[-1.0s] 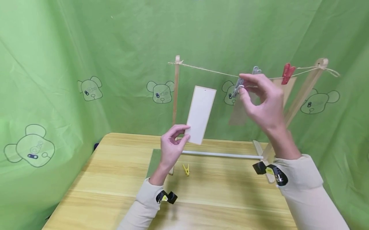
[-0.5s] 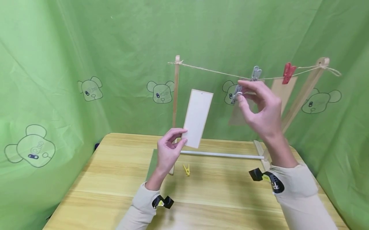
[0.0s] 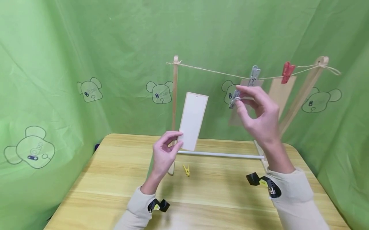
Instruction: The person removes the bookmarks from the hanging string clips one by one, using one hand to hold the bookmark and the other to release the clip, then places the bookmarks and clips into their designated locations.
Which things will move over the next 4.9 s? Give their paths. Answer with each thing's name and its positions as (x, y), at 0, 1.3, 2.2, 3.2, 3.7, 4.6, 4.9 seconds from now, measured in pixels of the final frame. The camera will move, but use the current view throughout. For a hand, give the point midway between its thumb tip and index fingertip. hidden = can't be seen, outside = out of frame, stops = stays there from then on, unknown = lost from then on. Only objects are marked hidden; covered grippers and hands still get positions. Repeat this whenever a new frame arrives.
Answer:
cream bookmark: (193, 121) (181, 128) (172, 130) (161, 128) (160, 129) (153, 134) (151, 136)
gray clothespin: (235, 99) (229, 121) (229, 129) (223, 136) (218, 139) (215, 141) (215, 141)
left hand: (191, 138) (181, 145) (173, 148) (164, 146) (163, 145) (156, 149) (154, 151)
right hand: (246, 96) (240, 120) (241, 129) (234, 135) (229, 137) (226, 137) (226, 138)

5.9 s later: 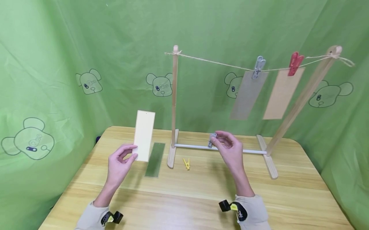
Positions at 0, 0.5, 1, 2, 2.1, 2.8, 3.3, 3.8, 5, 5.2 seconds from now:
cream bookmark: (144, 136) (141, 140) (140, 143) (140, 147) (140, 148) (140, 152) (140, 152) (140, 154) stops
gray clothespin: (212, 141) (209, 143) (208, 145) (202, 152) (201, 153) (200, 157) (199, 160) (198, 163) (196, 166) (197, 166)
left hand: (147, 150) (144, 154) (143, 156) (143, 159) (143, 160) (144, 163) stops
right hand: (222, 135) (219, 138) (218, 140) (211, 146) (211, 147) (209, 152) (208, 153) (207, 157) (205, 160) (205, 160)

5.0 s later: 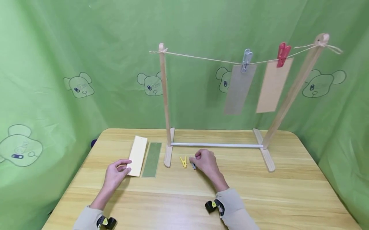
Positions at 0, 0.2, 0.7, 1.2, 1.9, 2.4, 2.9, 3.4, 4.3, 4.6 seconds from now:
cream bookmark: (137, 157) (138, 157) (139, 159) (139, 159) (140, 161) (138, 162) (122, 163) stops
left hand: (141, 164) (141, 165) (141, 165) (140, 167) (141, 168) (142, 167) (143, 162) (150, 157) (166, 148) (173, 144)
right hand: (201, 158) (201, 158) (201, 158) (201, 158) (202, 158) (202, 156) (200, 152) (204, 146) (219, 143) (227, 142)

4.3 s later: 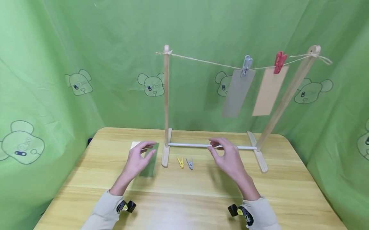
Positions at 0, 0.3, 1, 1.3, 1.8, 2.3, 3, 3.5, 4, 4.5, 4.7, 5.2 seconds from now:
left hand: (165, 147) (172, 144) (190, 137) (196, 135) (204, 132) (208, 130) (218, 124) (222, 119) (228, 117) (235, 114) stops
right hand: (217, 143) (225, 142) (241, 136) (246, 135) (254, 130) (258, 127) (263, 113) (265, 105) (267, 98) (265, 91) (265, 87) (264, 77)

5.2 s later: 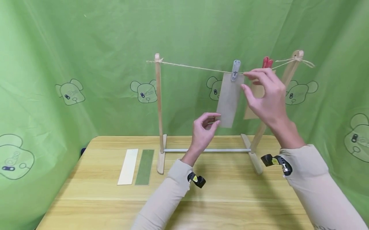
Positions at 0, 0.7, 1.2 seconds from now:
right hand: (253, 81) (251, 64) (248, 60)

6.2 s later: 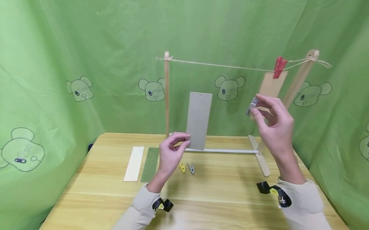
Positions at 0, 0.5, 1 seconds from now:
gray bookmark: (198, 121) (190, 124) (181, 125)
blue-gray clothespin: (252, 107) (247, 115) (246, 121)
left hand: (199, 139) (191, 142) (183, 144)
right hand: (263, 105) (258, 114) (256, 119)

